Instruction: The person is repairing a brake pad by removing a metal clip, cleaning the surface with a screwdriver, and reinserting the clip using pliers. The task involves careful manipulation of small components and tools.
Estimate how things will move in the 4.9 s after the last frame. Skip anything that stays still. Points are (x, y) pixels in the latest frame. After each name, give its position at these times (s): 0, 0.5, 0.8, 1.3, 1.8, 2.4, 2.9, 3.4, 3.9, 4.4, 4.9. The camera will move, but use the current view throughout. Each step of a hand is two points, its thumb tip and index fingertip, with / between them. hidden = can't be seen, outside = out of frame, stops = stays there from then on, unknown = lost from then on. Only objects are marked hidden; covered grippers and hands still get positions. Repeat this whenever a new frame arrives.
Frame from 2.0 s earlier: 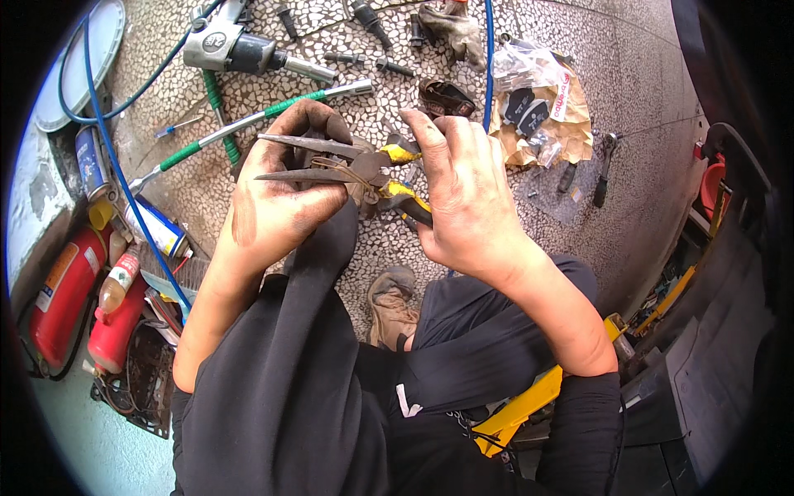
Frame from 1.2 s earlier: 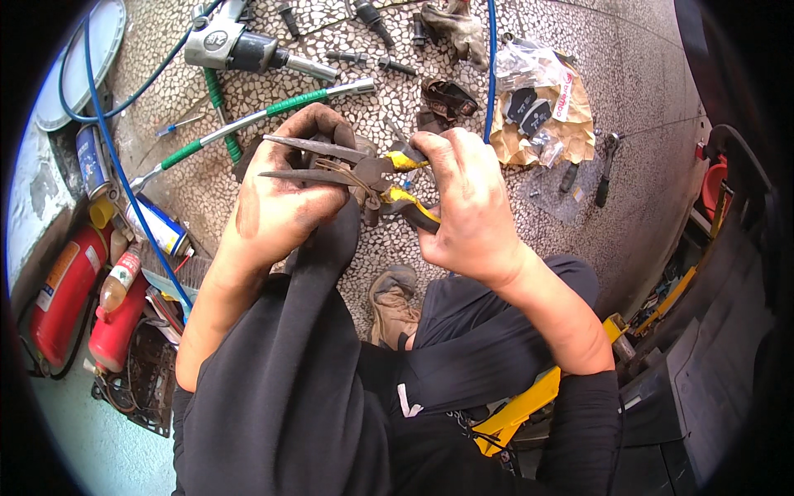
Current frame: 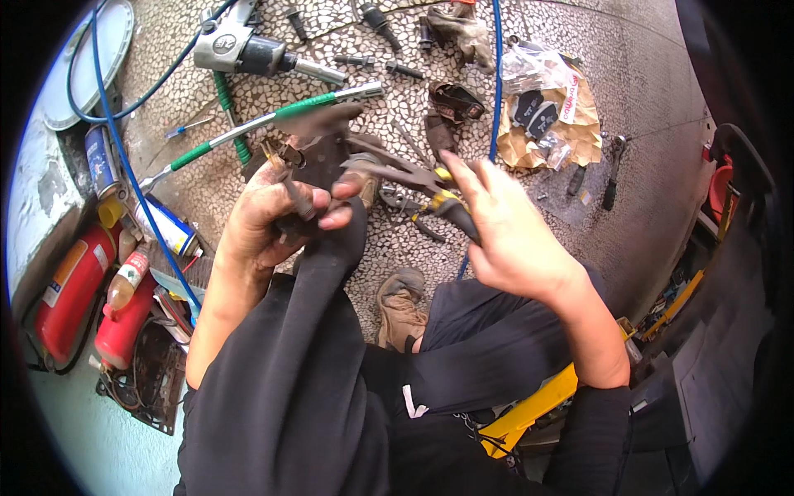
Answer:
yellow and black needle-nose pliers: (424, 182) (441, 242) (421, 248) (408, 241) (389, 239) (494, 164) (389, 216) stops
worn brake pad with sensor wire: (318, 167) (320, 183) (327, 182) (328, 171) (317, 153) (301, 156) (323, 170) (328, 184) (333, 176) (329, 164) (327, 162)
long flathead screwdriver with red and black handle: (416, 148) (416, 148) (416, 148) (416, 148) (416, 148) (416, 148) (416, 148) (465, 160) (453, 220) (443, 244) (444, 246)
left hand: (312, 194)/(350, 119) (288, 220)/(382, 124) (298, 226)/(383, 131) (324, 215)/(360, 125) (318, 203)/(354, 98) (284, 179)/(326, 134) (302, 195)/(344, 145) (293, 209)/(342, 158) (310, 213)/(348, 151) (313, 210)/(339, 152) (316, 208)/(331, 154)
right hand: (478, 229)/(451, 153) (518, 323)/(458, 259) (518, 328)/(445, 262) (511, 331)/(439, 263) (470, 312)/(415, 242) (497, 219)/(503, 182) (419, 219)/(441, 203) (506, 214)/(509, 199) (604, 327)/(609, 265) (592, 346)/(592, 292) (591, 349)/(587, 296)

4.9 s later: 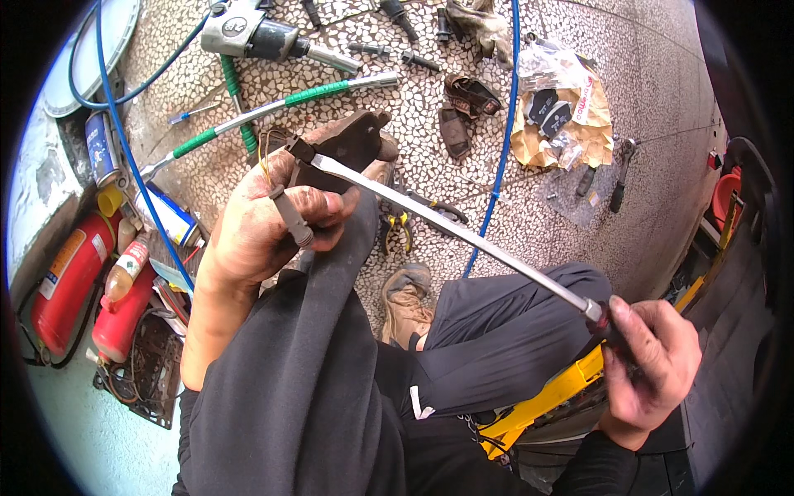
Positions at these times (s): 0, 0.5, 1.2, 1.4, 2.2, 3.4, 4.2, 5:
worn brake pad with sensor wire: (340, 153) (331, 149) (332, 149) (322, 148) (319, 150) (318, 164) (330, 171) (328, 177)
long flathead screwdriver with red and black handle: (494, 250) (475, 268) (480, 280) (474, 281) (478, 274) (520, 225) (443, 146) (443, 146)
small flathead screwdriver: hidden hidden hidden hidden hidden hidden (497, 167) (517, 153)
left hand: (329, 202)/(344, 144) (331, 200)/(339, 136) (332, 201)/(338, 135) (320, 199)/(331, 142) (313, 207)/(327, 143) (277, 202)/(306, 166) (288, 215)/(325, 152) (303, 216)/(326, 161)
right hand: (607, 352)/(609, 300) (577, 375)/(580, 312) (579, 381)/(572, 319) (574, 377)/(583, 313) (557, 365)/(576, 308) (609, 371)/(601, 287) (498, 184)/(500, 177) (519, 161)/(522, 144)

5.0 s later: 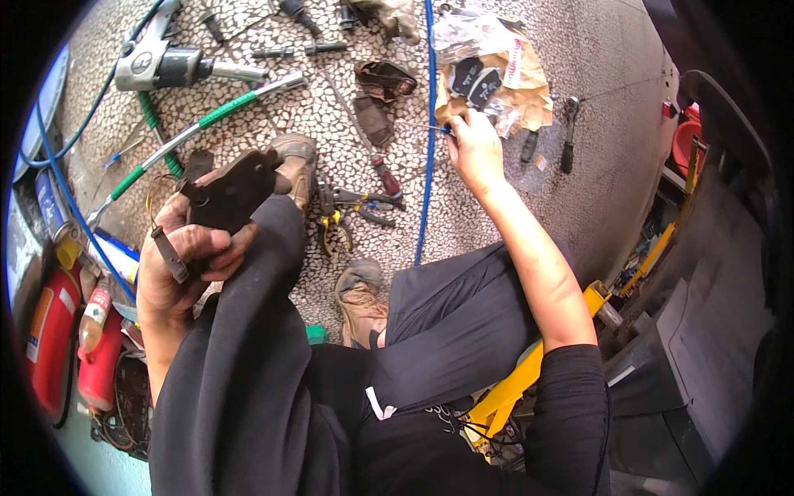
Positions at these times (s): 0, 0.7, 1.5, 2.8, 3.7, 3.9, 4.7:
worn brake pad with sensor wire: (232, 195) (238, 187) (242, 203) (242, 184) (242, 179) stops
small flathead screwdriver: (447, 129) (374, 200) (331, 184) (280, 227) (277, 220) (281, 219) (292, 215)
left hand: (209, 241)/(233, 178) (208, 231)/(242, 170) (193, 263)/(240, 182) (230, 240)/(257, 201) (237, 231)/(261, 202) (237, 235)/(258, 198) (235, 239)/(261, 168)
right hand: (450, 137)/(450, 119) (384, 212)/(380, 203) (406, 214)/(357, 176) (319, 260)/(279, 211) (318, 253)/(276, 205) (322, 244)/(275, 200) (331, 237)/(287, 199)

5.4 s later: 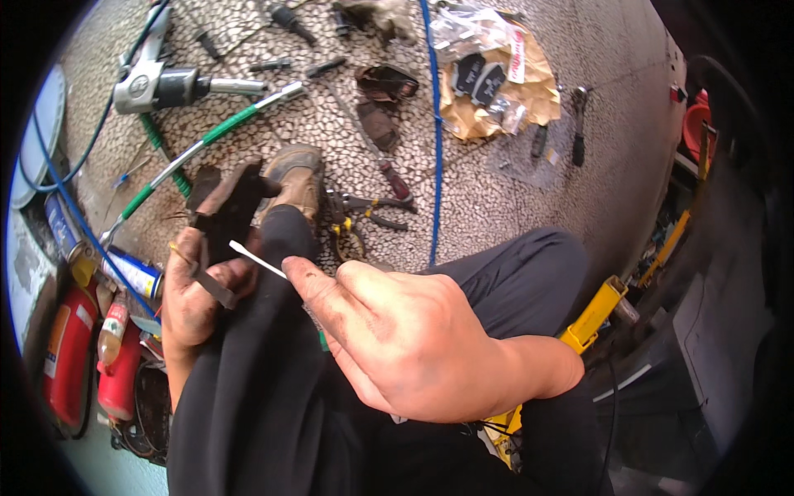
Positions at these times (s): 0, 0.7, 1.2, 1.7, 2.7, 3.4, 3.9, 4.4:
worn brake pad with sensor wire: (231, 208) (196, 193) (204, 195) (305, 150) (429, 16) (181, 7) outside (276, 2)
small flathead screwdriver: (285, 275) (424, 174) (427, 160) (456, 115) hidden hidden hidden hidden
left hand: (234, 269)/(234, 199) (185, 230)/(184, 217) (199, 230)/(202, 212) (304, 200)/(322, 90) (431, 47)/(422, 27) outside/(191, 4) outside outside/(292, 0)
right hand: (333, 320)/(311, 265) (425, 185)/(431, 176) (431, 183)/(434, 169) (451, 132)/(446, 123) (478, 203)/(469, 198) (489, 114)/(493, 112) (436, 78)/(474, 76) (447, 76)/(474, 80)

